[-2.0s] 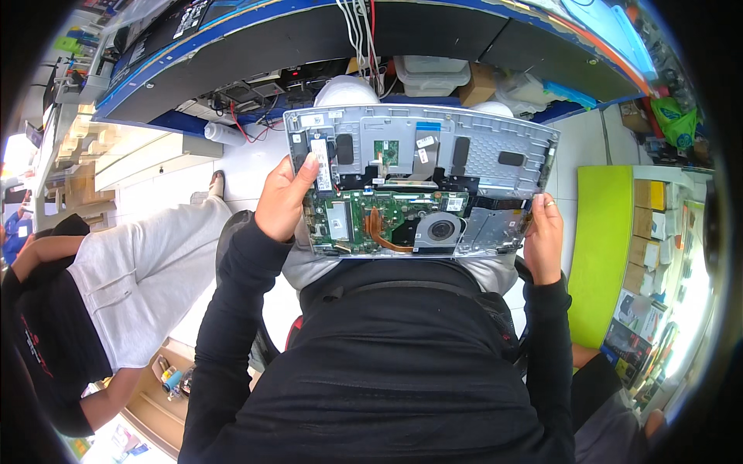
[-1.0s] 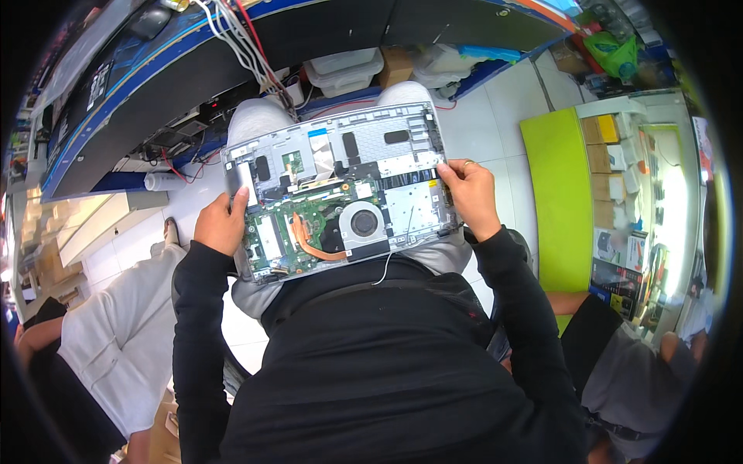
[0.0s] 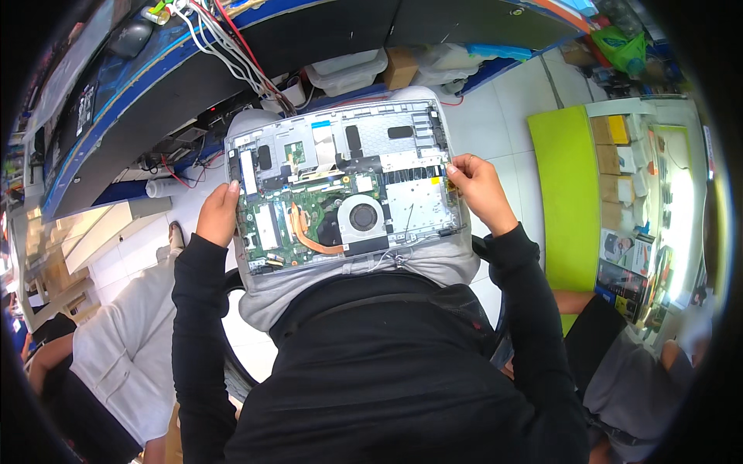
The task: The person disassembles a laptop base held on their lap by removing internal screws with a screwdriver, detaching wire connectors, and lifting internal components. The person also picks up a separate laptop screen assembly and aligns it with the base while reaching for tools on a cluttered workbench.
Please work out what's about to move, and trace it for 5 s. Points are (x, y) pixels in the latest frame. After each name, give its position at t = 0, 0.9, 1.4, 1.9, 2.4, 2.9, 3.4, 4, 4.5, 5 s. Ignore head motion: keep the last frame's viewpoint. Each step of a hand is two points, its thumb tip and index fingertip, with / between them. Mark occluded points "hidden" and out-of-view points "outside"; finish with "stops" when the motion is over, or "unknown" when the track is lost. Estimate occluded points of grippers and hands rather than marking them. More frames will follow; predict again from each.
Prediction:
open silver laptop base: (340, 186) (352, 166) stops
thin white antenna wire: (380, 260) (396, 246) (401, 246) (406, 238) (406, 238) (410, 239) (410, 238) (407, 242) hidden hidden
left hand: (235, 181)/(240, 198) (362, 278)/(383, 236) (383, 259)/(384, 252) (387, 234)/(389, 226) (386, 234)/(394, 206) (386, 249)/(389, 235) (385, 243)/(390, 236) (379, 242)/(388, 238) (382, 238)/(390, 233) (380, 250)/(385, 241)
right hand: (448, 168)/(447, 168) (445, 243)/(441, 236) (441, 254)/(432, 243) (443, 251)/(432, 240) (437, 254)/(426, 242) (436, 248)/(427, 239) (425, 243)/(424, 238) (428, 253)/(417, 242) stops

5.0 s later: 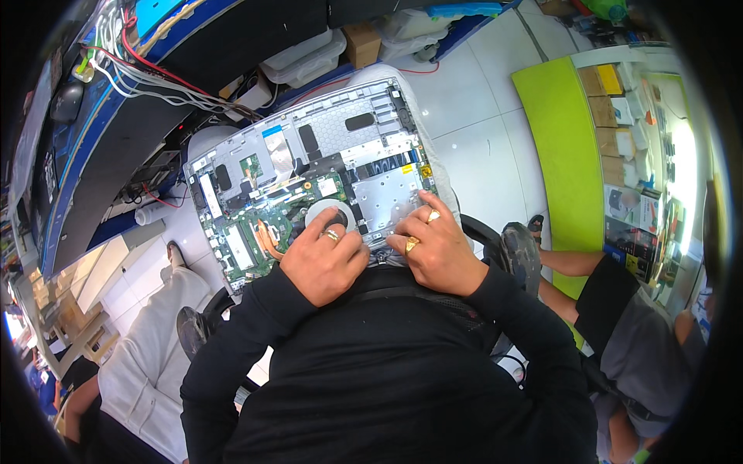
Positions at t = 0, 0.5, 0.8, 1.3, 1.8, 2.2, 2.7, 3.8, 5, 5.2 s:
thin white antenna wire: hidden hidden hidden hidden hidden (364, 226) (357, 218) (359, 210) (345, 190) (343, 189)
left hand: (355, 260)/(359, 250) (352, 253)/(362, 245) (352, 249)/(361, 239) (350, 246)/(359, 237) (350, 233)/(359, 225) (355, 199)/(361, 202) (340, 197)/(347, 200) (343, 184)/(351, 183) (318, 191)/(325, 168) (319, 193)/(323, 177)
right hand: (405, 250)/(392, 241) (405, 249)/(393, 241) (405, 251)/(393, 242) (400, 252)/(395, 244) (395, 255)/(386, 244) (391, 253)/(383, 242) (389, 246)/(377, 235) (389, 242)/(367, 226) (357, 189)/(355, 183) (355, 190)/(357, 186)

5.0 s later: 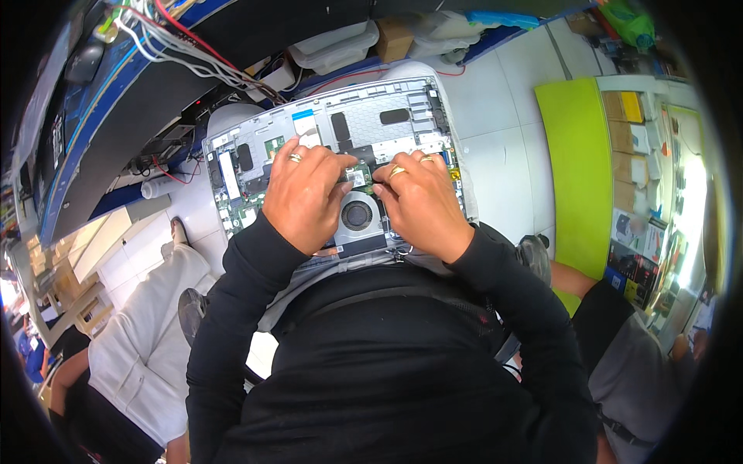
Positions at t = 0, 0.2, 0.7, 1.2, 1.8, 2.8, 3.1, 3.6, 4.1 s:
left hand: (342, 187)/(354, 164) (344, 188)/(350, 173) (357, 185)/(358, 182) stops

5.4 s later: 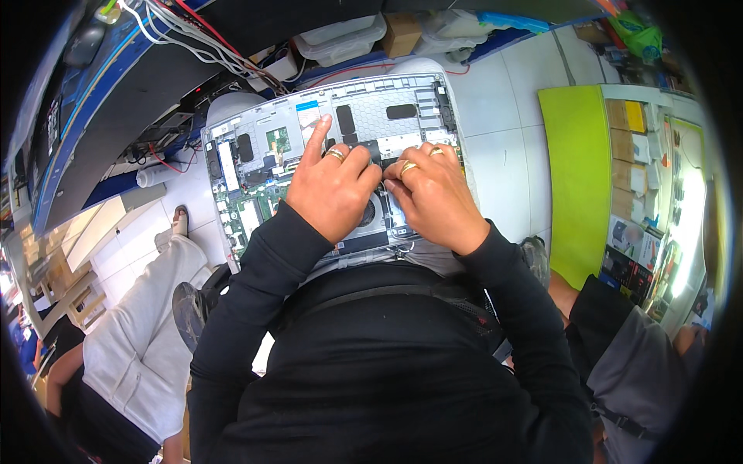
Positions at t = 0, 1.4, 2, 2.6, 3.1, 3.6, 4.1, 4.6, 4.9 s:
left hand: (362, 178)/(368, 177) (358, 174)/(365, 173) (355, 174)/(363, 176) (355, 175)/(364, 176) (358, 176)/(364, 178) (362, 177)/(367, 176) (375, 248)/(395, 235) (386, 254)/(400, 240) (382, 252)/(399, 239)
right hand: (394, 184)/(395, 182) (388, 182)/(390, 179) (389, 180)/(391, 178) (394, 185)/(388, 179) (399, 179)/(398, 174) (412, 185)/(408, 178) (438, 251)/(427, 239) (472, 244)/(467, 229) (455, 248)/(448, 231)

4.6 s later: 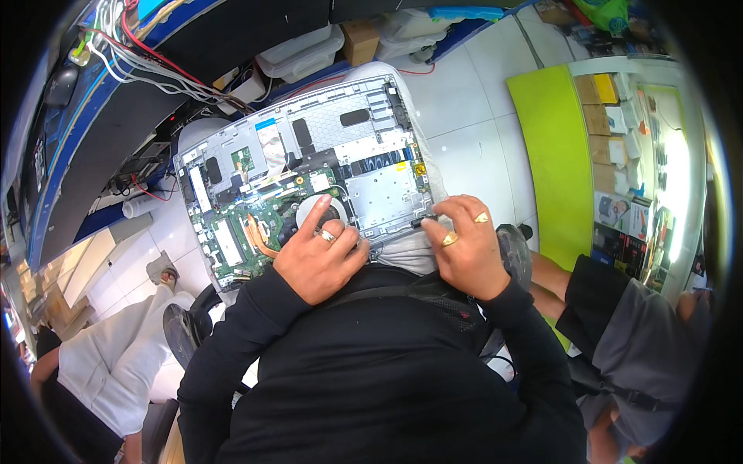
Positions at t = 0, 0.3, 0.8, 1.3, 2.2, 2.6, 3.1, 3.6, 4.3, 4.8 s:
open silver laptop base: (301, 175) (301, 175) (301, 175) (301, 175) (301, 175) (301, 175) (301, 175) (302, 180) (305, 191) (301, 186)
left hand: (353, 258)/(364, 243) (348, 256)/(363, 242) (348, 255)/(361, 240) (367, 250)/(383, 232) (351, 258)/(358, 240) (349, 256)/(357, 239) (341, 259)/(347, 228) (183, 169)/(178, 154) (186, 168)/(193, 159) (194, 173)/(193, 162)
right hand: (440, 238)/(431, 223) (424, 245)/(414, 228) (427, 243)/(416, 227) (424, 245)/(412, 225) (414, 240)/(402, 229) (407, 248)/(386, 236) (396, 239)/(383, 220) (418, 149)/(415, 140) (419, 157)/(415, 145) (425, 150)/(419, 137)

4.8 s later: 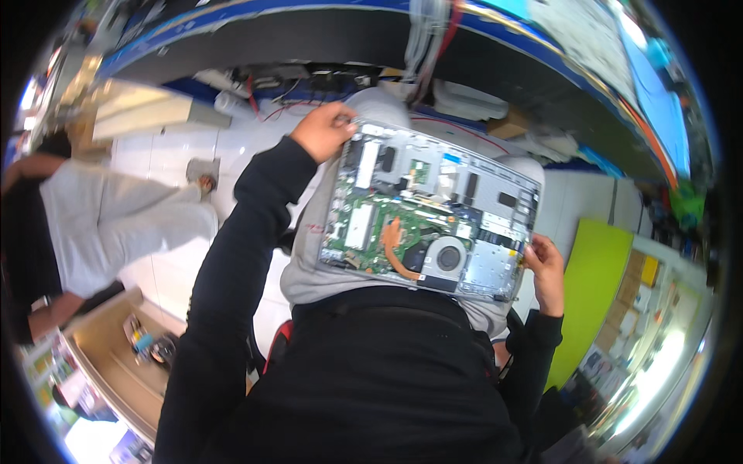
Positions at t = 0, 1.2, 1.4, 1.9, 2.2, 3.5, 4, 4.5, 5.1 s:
left hand: (352, 128)/(354, 117) (342, 268)/(341, 250) (342, 260)/(341, 250) (342, 255)/(341, 252) (344, 255)/(341, 254) (341, 256)/(341, 254) (340, 256)/(342, 252) (346, 253)/(342, 252) (348, 275)/(345, 253)
right hand: (526, 249)/(525, 237) (420, 288)/(414, 279) (384, 281)/(371, 266) (381, 278)/(367, 262) (379, 281)/(368, 266) (373, 285)/(363, 267) (372, 279)/(367, 265) (372, 286)/(370, 276) (377, 287)/(374, 276)

